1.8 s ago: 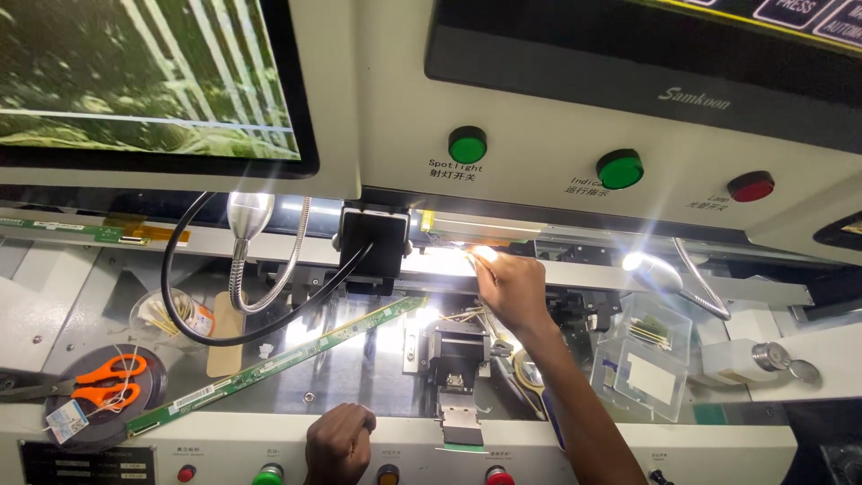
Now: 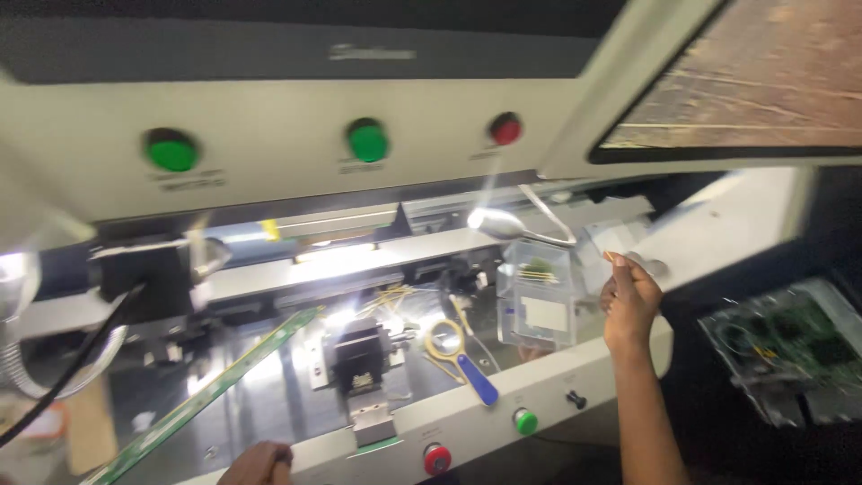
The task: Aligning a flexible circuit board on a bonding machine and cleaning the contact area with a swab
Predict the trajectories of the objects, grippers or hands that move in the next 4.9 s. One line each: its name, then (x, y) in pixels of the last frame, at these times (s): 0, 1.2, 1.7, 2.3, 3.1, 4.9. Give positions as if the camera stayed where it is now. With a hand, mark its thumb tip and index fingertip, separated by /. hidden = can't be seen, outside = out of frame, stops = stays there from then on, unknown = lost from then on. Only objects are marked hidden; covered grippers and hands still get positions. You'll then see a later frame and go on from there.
cotton swab: (610, 259) (339, 249) (343, 249) (327, 253) (327, 251) (629, 274)
left hand: (277, 461)/(290, 461) (253, 470)/(271, 474) (252, 471)/(270, 475) (249, 474)/(268, 476) (255, 471)/(271, 476) (282, 461)/(286, 467)
right hand: (618, 257)/(605, 257) (352, 255)/(343, 246) (357, 252)/(346, 249) (331, 260)/(323, 254) (336, 259)/(332, 258) (622, 266)/(611, 263)

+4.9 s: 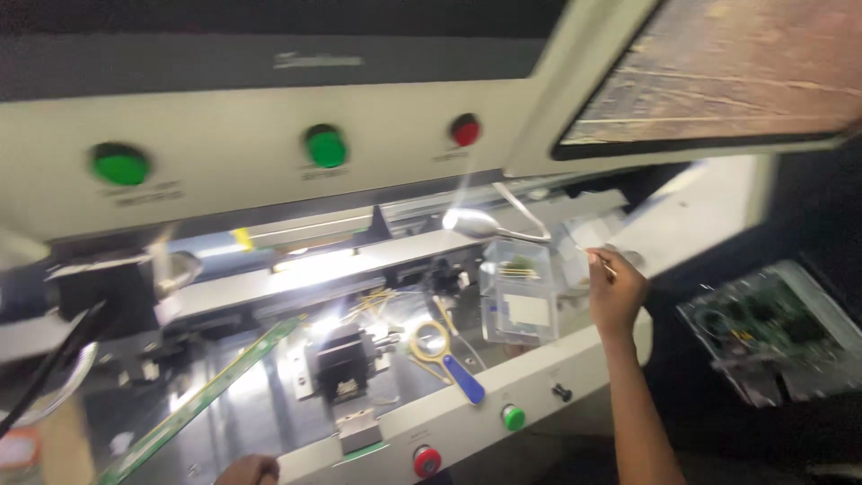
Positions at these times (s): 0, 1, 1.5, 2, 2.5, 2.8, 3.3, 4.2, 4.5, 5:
cotton swab: (603, 264) (302, 260) (316, 257) (321, 256) (436, 312) (440, 379) (410, 383) (398, 367) (404, 356) (406, 346)
black alignment fixture with hinged metal clamp: (350, 396) (350, 396) (350, 396) (350, 396) (348, 400) (342, 392) (344, 378) stops
small flexible circuit film: (364, 451) (364, 451) (364, 451) (364, 451) (364, 451) (353, 412) (344, 359) stops
left hand: (271, 474)/(276, 480) outside (238, 484)/outside outside (329, 434)/(315, 400) (337, 421)/(325, 406) (336, 398)/(320, 385) stops
right hand: (597, 257)/(586, 254) (308, 266)/(300, 260) (323, 263)/(312, 257) (330, 261)/(316, 258) (439, 331)/(426, 300) (439, 390)/(434, 387) (367, 365)/(371, 359) (360, 346)/(355, 340) (364, 345)/(357, 345) (367, 340)/(356, 338)

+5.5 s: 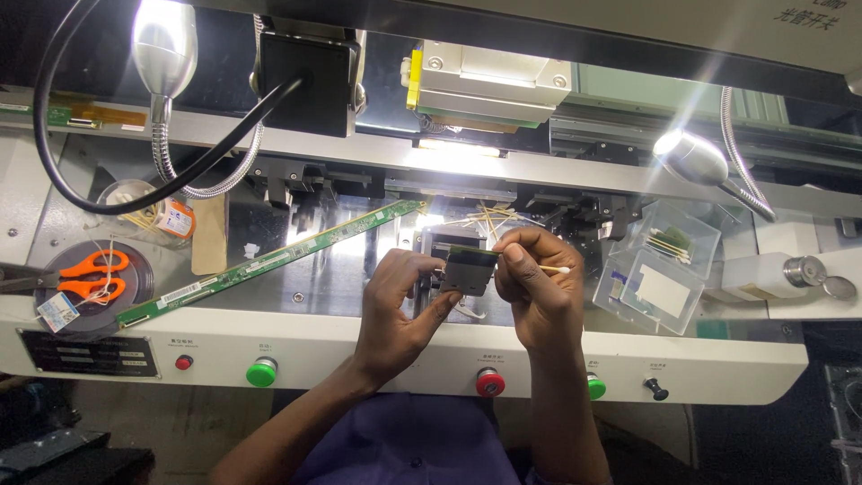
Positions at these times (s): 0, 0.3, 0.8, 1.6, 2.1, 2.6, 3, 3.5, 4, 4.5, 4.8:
cotton swab: (551, 268) (549, 261) (547, 251) (530, 237) (498, 214) (468, 193) (474, 199) hidden hidden hidden hidden
black alignment fixture with hinged metal clamp: (462, 272) (461, 272) (461, 272) (459, 274) (457, 275) (455, 275) (456, 274) (460, 263) (462, 250) (450, 231) (448, 221)
small flexible circuit film: (473, 253) (472, 253) (470, 253) (468, 255) (469, 256) (468, 257) (469, 257) (469, 235) (472, 207) (453, 170) (448, 160)
thin white tape backing strip: hidden hidden hidden (484, 246) (459, 236) (437, 241) (414, 210) hidden hidden hidden hidden
left hand: (459, 289)/(450, 269) (461, 289)/(449, 268) (456, 288)/(449, 269) (453, 290)/(444, 272) (452, 291)/(442, 272) (449, 294)/(438, 274) (448, 294)/(435, 271) (449, 286)/(438, 266) (453, 267)/(439, 252) (434, 216)/(432, 235) (437, 204)/(443, 221)
right hand: (511, 247)/(497, 249) (504, 246)/(494, 251) (500, 243)/(490, 248) (484, 231)/(474, 239) (454, 215)/(446, 223) (423, 196)/(414, 204) (425, 203)/(419, 205) unknown

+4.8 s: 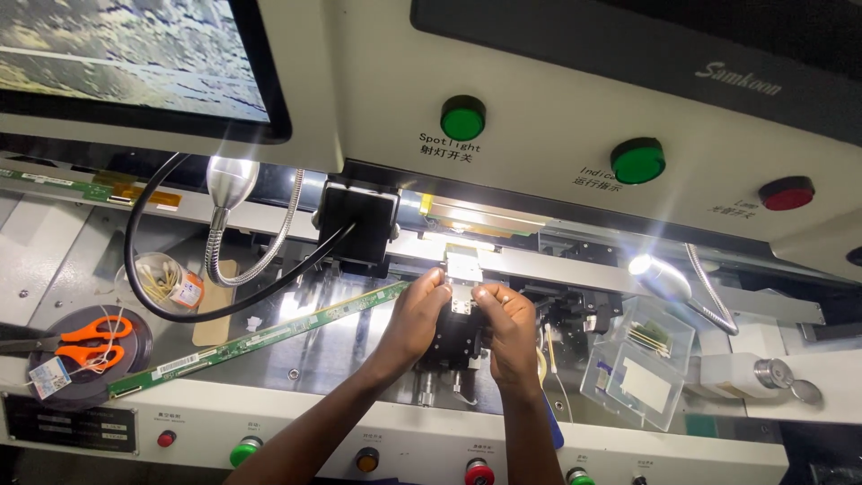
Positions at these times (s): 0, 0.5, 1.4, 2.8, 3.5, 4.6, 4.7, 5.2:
cotton swab: hidden hidden hidden (547, 380) (551, 387) (534, 327) (529, 302) hidden
left hand: (451, 289)/(454, 303) (447, 280)/(455, 292) (447, 280)/(458, 288) (403, 339)/(408, 323) (417, 364)/(420, 367) (467, 312)/(463, 312) (461, 286)/(456, 285) (442, 239)/(433, 236)
right hand: (475, 287)/(470, 302) (471, 282)/(467, 291) (470, 285)/(467, 293) (536, 378)/(538, 365) (537, 373)/(537, 374) (497, 311)/(498, 314) (494, 287)/(497, 289) (498, 246)/(504, 247)

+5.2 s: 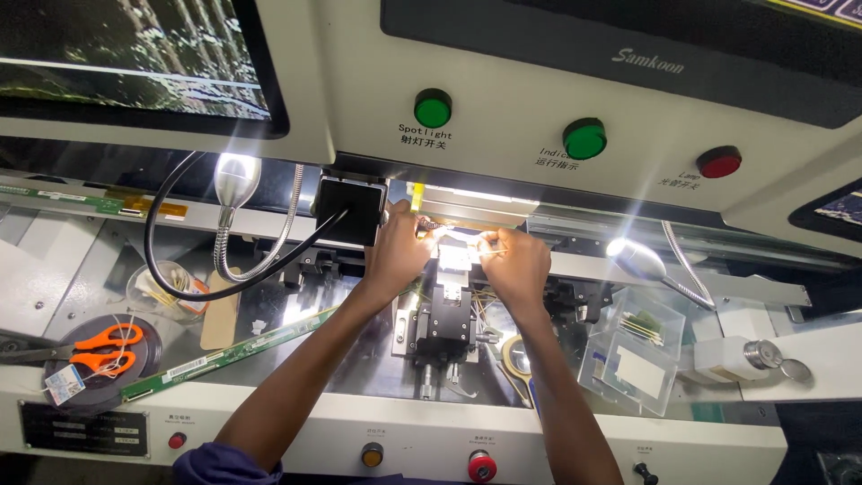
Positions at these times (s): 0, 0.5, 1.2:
right hand: (483, 242)/(488, 244) (482, 244)/(492, 248) (477, 243)/(502, 259)

